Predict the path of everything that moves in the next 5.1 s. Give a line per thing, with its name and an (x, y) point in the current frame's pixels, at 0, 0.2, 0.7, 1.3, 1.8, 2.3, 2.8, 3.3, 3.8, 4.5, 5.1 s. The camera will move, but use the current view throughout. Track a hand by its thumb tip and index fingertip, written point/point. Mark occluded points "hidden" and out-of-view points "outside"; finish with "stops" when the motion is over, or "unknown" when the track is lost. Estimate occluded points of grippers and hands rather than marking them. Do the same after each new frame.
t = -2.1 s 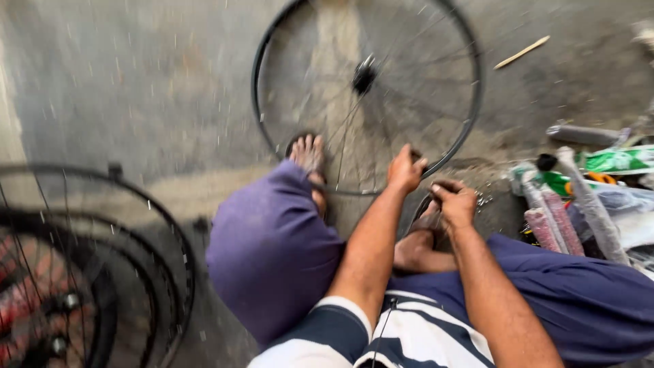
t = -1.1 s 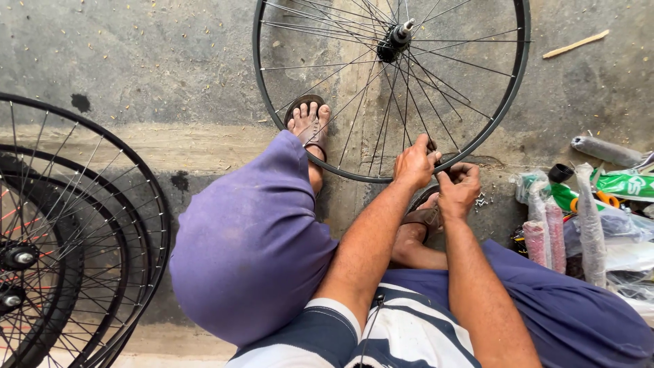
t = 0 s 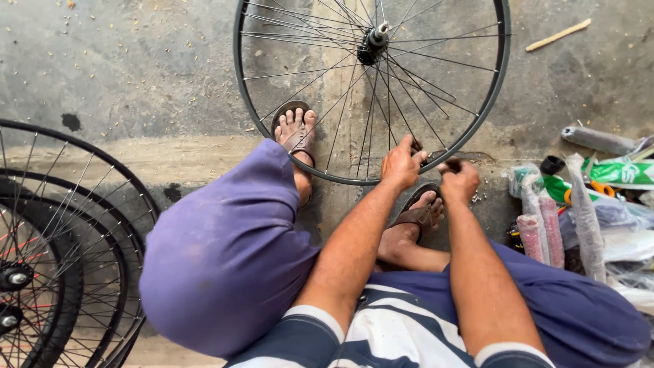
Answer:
black spoked bicycle wheel: (372, 46) (371, 48) (379, 51) (379, 47) (371, 42) (353, 44) (354, 51) (354, 74) (353, 44) (357, 48) (357, 50)
small dark-handled screwdriver: (451, 166) (434, 156) (454, 173) (449, 172) (445, 170) (418, 168) (421, 170) (425, 171) (416, 171) (478, 185) (456, 184)
left hand: (426, 152)/(417, 148) (425, 156)/(415, 152) (430, 154)/(419, 151) (431, 152)/(419, 149) (426, 149)/(416, 145) (408, 159)/(412, 148) (417, 154)/(421, 145) (420, 157)/(424, 148) (411, 159)/(418, 148) stops
right hand: (444, 167)/(449, 162) (430, 157)/(433, 153) (444, 173)/(445, 168) (438, 172)/(453, 170) (431, 166)/(442, 160) (405, 166)/(409, 157) (406, 172)/(412, 162) (409, 172)/(415, 160) (403, 173)/(409, 160) (470, 183)/(477, 178) (458, 187)/(460, 181)

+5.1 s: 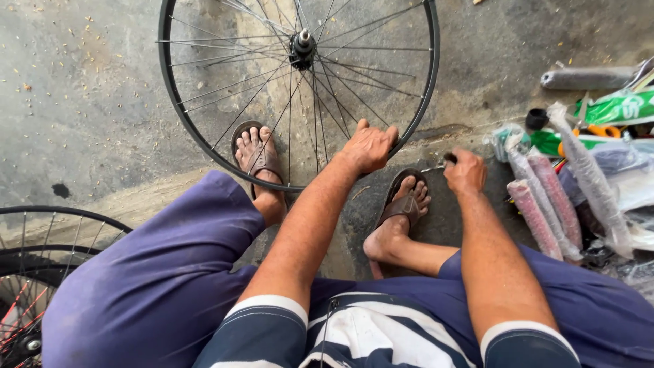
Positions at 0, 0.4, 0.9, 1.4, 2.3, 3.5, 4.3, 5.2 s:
black spoked bicycle wheel: (301, 51) (302, 48) (308, 46) (313, 43) (349, 41) (352, 42) (344, 40) (318, 50)
small dark-handled screwdriver: (448, 158) (430, 166) hidden hidden hidden hidden hidden (395, 156)
left hand: (381, 144)/(387, 140) (357, 136)/(337, 123) (350, 150)/(337, 138) (374, 146)/(368, 135) (414, 146)/(408, 136) (417, 147)/(411, 141) (416, 147)/(404, 125) (389, 145)/(378, 129)
right hand: (450, 161)/(450, 154) (440, 162)/(440, 159) (429, 147)/(438, 140) (454, 104)/(444, 100) (441, 165)/(440, 157) (428, 163)/(429, 157) (417, 159)/(420, 159) (381, 163)/(388, 154)

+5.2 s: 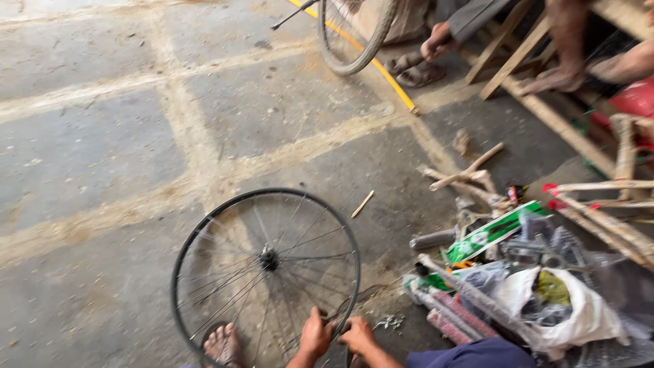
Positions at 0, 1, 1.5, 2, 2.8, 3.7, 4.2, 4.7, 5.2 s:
black spoked bicycle wheel: (268, 263) (277, 256) (275, 257) (275, 257) (254, 267) (249, 265) stops
left hand: (337, 321)/(325, 310) (343, 322)/(329, 314) (341, 324)/(329, 317) (296, 293)/(291, 300) (227, 283)/(229, 280) (280, 299)/(280, 298) (290, 296)/(287, 296) (288, 288)/(285, 292) (284, 291)/(282, 295)
right hand: (335, 338)/(339, 329) (350, 324)/(347, 330) (349, 329)/(348, 336) (342, 318)/(354, 327) (347, 295)/(356, 295) (334, 289)/(346, 293) stops

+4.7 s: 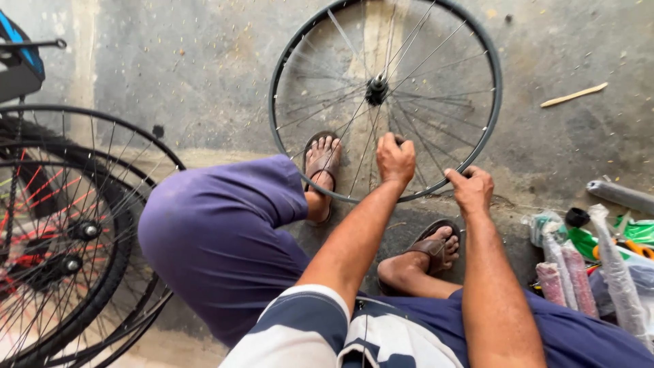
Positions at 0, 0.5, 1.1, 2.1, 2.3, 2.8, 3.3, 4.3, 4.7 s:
black spoked bicycle wheel: (377, 92) (380, 88) (385, 90) (406, 96) (408, 99) (406, 98) stops
left hand: (406, 140)/(401, 142) (402, 140)/(397, 143) (411, 180)/(401, 174) (454, 183)/(446, 182) (455, 183)/(445, 182) (453, 183)/(442, 184) (450, 183)/(440, 185) stops
right hand: (449, 171)/(455, 177) (451, 171)/(457, 179) (455, 185)/(452, 178) (463, 219)/(471, 216) (463, 213)/(475, 212) (459, 210)/(468, 207) (456, 209)/(461, 203) stops

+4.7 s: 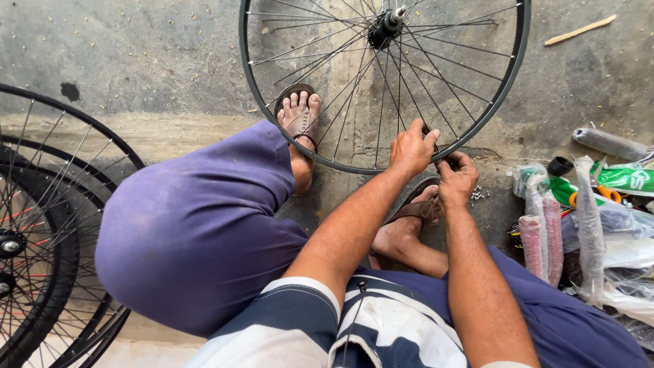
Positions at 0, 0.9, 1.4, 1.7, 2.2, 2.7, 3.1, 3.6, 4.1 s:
black spoked bicycle wheel: (385, 30) (382, 29) (381, 29) (379, 26) (384, 29) (388, 28) (403, 30) stops
left hand: (437, 131)/(424, 135) (437, 130)/(423, 133) (437, 129)/(423, 133) (433, 129)/(420, 132) (402, 133)/(390, 121) (403, 152)/(396, 141) (433, 148)/(424, 140) (432, 148)/(424, 142) (427, 151)/(420, 136)
right hand: (439, 160)/(444, 154) (435, 159)/(443, 152) (437, 158)/(441, 152) (438, 156)/(443, 149) (436, 154)/(437, 148) (419, 171)/(421, 164) (434, 172)/(446, 170) (427, 170)/(438, 167) (421, 159)/(431, 156)

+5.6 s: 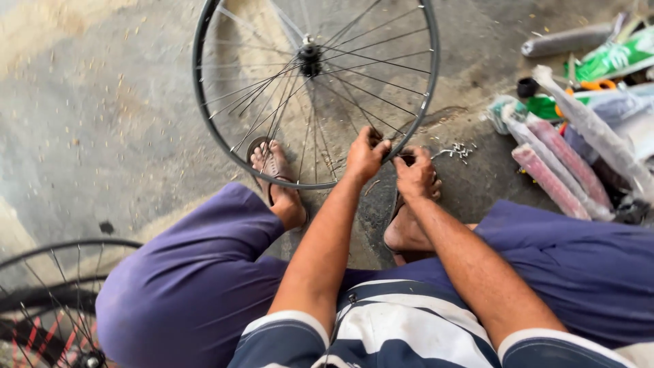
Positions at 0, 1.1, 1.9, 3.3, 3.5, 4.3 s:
small dark-handled screwdriver: (406, 158) (403, 138) (405, 138) (398, 153) stops
left hand: (388, 142)/(378, 136) (393, 128)/(378, 114) (397, 129)/(378, 113) (357, 99)/(350, 102) (306, 72)/(306, 63) (332, 93)/(330, 92)
right hand: (394, 158)/(402, 152) (383, 136)/(389, 122) (390, 138)/(392, 128) (399, 132)/(401, 132) (395, 136)/(401, 136) (394, 138)/(403, 137)

